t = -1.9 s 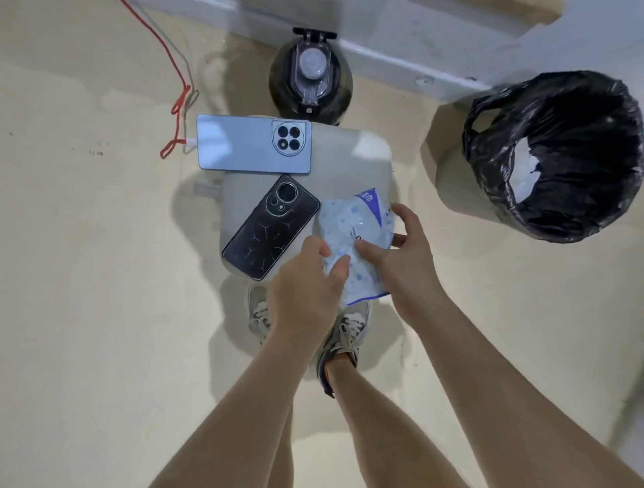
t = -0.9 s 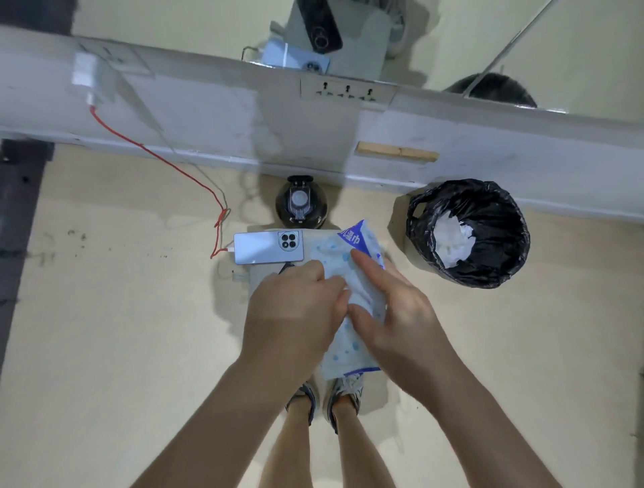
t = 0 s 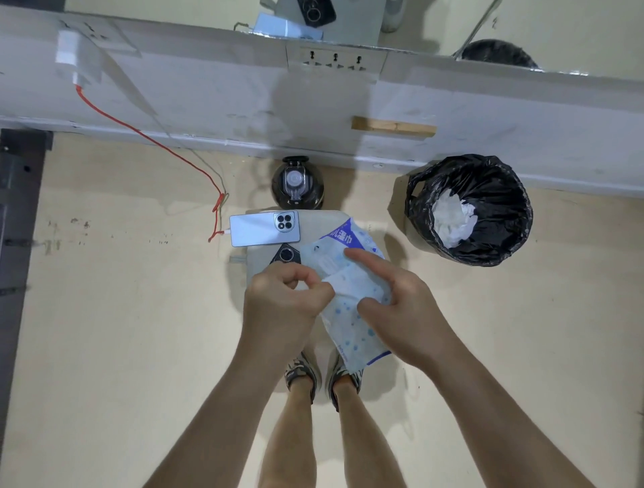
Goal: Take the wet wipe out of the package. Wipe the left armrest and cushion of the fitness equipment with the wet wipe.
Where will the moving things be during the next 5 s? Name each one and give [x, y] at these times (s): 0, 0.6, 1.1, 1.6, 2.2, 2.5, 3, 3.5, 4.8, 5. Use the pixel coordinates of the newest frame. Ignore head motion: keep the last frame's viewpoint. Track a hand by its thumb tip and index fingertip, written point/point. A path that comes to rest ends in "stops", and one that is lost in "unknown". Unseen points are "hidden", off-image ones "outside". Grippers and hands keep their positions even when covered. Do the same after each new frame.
light blue wet wipe package: [350, 294] [351, 296] [353, 282] [363, 281] [338, 273] [330, 268] stops
white wet wipe: hidden [339, 284] [322, 272] [300, 278] [297, 304] [298, 294] [306, 274] [345, 320] hidden hidden
left hand: [322, 284]/[320, 290] [332, 282]/[335, 267] [307, 273]/[299, 255] [308, 269]/[301, 289] [298, 291]/[305, 290] [300, 286]/[307, 287] [315, 271]/[316, 265] [345, 290]/[353, 294] unknown
right hand: [367, 305]/[343, 251] [344, 285]/[344, 257] [336, 282]/[356, 245] [356, 282]/[360, 247] [351, 273]/[341, 270] [341, 285]/[334, 270] [322, 280]/[319, 273] [388, 306]/[372, 307] unknown

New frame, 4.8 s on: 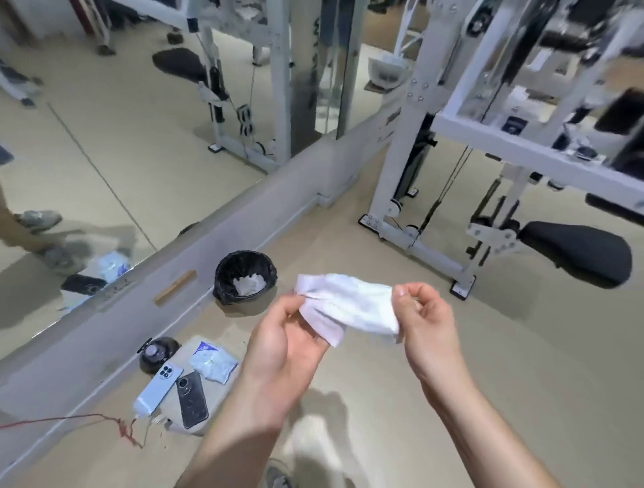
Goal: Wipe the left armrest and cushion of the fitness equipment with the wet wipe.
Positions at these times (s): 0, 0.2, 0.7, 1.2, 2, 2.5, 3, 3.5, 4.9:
white wet wipe: [347, 305] [473, 350] outside outside outside outside outside outside outside
left hand: [314, 298]/[326, 278] [448, 323]/[455, 314] outside outside outside outside outside outside outside
right hand: [396, 285]/[393, 302] [544, 354]/[538, 371] outside outside outside outside outside outside outside

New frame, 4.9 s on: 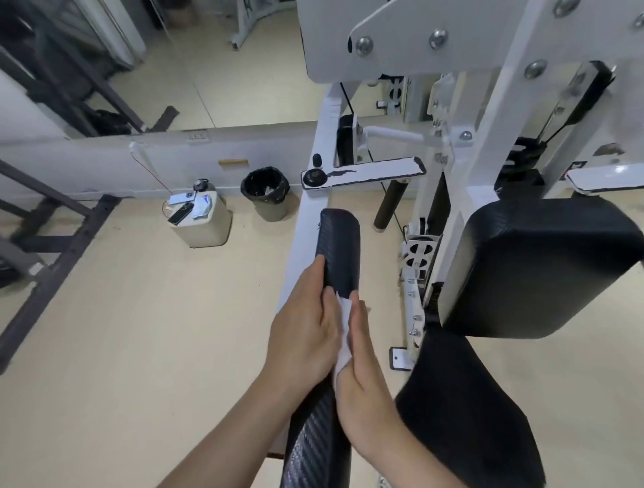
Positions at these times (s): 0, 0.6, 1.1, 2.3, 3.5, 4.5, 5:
white wet wipe: [343, 332] [351, 356] [336, 381] [313, 466] [337, 297] [349, 396] [343, 456]
left hand: [328, 283]/[324, 248] [324, 283]/[321, 251] [331, 345]/[346, 301] [325, 338]/[322, 300] [312, 361]/[319, 301] [360, 288]/[376, 271] [344, 368]/[362, 338]
right hand: [334, 339]/[355, 292] [352, 338]/[346, 308] [299, 390]/[351, 322] [316, 405]/[330, 350] [332, 266]/[358, 239] [354, 358]/[341, 335] [323, 452]/[325, 389]

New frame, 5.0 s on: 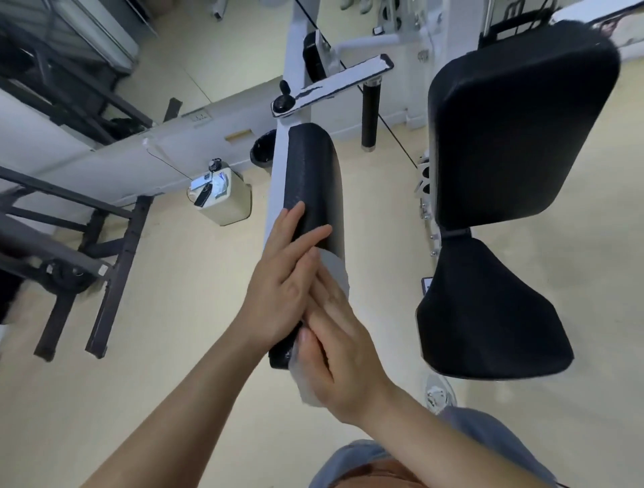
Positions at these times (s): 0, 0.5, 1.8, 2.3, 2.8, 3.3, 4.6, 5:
white wet wipe: [322, 317] [302, 322] [501, 339] [551, 159] [521, 62] [547, 62] [428, 57] [445, 107]
left hand: [314, 248]/[330, 225] [282, 371]/[286, 320] [459, 309]/[451, 316] [534, 121]/[518, 157] [414, 107]/[421, 112] [430, 58]/[455, 43] [475, 49]/outside [444, 107]/[429, 92]
right hand: [305, 316]/[299, 267] [288, 366]/[294, 312] [476, 251]/[448, 273] [593, 102]/[578, 138] [420, 76]/[426, 63] [450, 62]/[456, 64] [485, 62]/[472, 11] [471, 71]/[451, 72]

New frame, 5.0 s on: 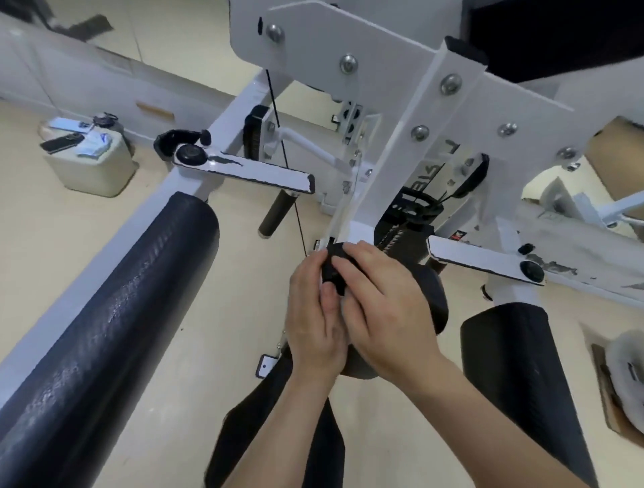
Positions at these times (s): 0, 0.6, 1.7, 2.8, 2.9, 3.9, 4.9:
white wet wipe: [325, 281] [326, 317] [384, 333] [449, 333] [432, 343] [380, 365] [340, 291]
left hand: [324, 280]/[322, 252] [294, 300]/[300, 277] [344, 324]/[383, 315] [459, 317]/[463, 296] [456, 328]/[462, 302] [412, 327]/[451, 308] [348, 276]/[329, 273]
right hand: [354, 274]/[343, 254] [360, 391]/[347, 375] [405, 332]/[397, 322] [437, 330]/[432, 309] [418, 342]/[414, 317] [354, 345]/[381, 346] [368, 303]/[372, 306]

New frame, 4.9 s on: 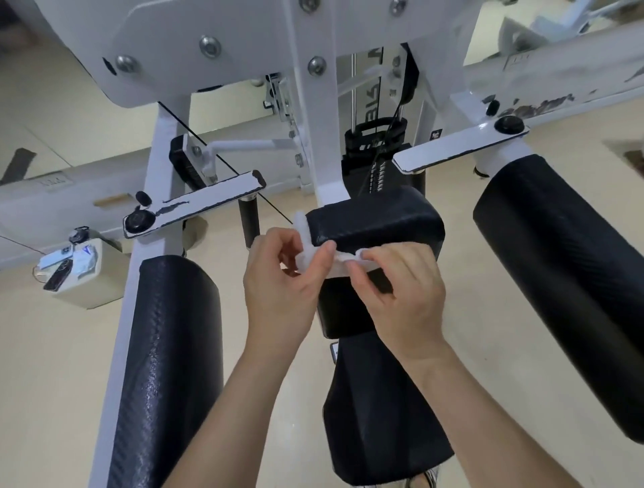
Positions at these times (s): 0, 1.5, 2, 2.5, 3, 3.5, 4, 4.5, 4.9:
white wet wipe: [327, 259] [381, 266] [397, 274] [361, 295] [370, 295] [377, 280] [333, 298] [346, 330] [400, 315]
left hand: [325, 241]/[307, 249] [322, 260]/[333, 260] [368, 266]/[393, 269] [344, 301]/[361, 283] [345, 312]/[375, 299] [349, 303]/[367, 284] [341, 315]/[311, 297] [350, 340]/[341, 321] [396, 322]/[416, 320]
right hand: [358, 254]/[366, 253] [426, 245]/[439, 237] [441, 244]/[425, 248] [383, 270]/[366, 270] [367, 311]/[358, 312] [388, 277]/[376, 278] [346, 306]/[335, 309] [354, 338]/[344, 336] [406, 315]/[403, 317]

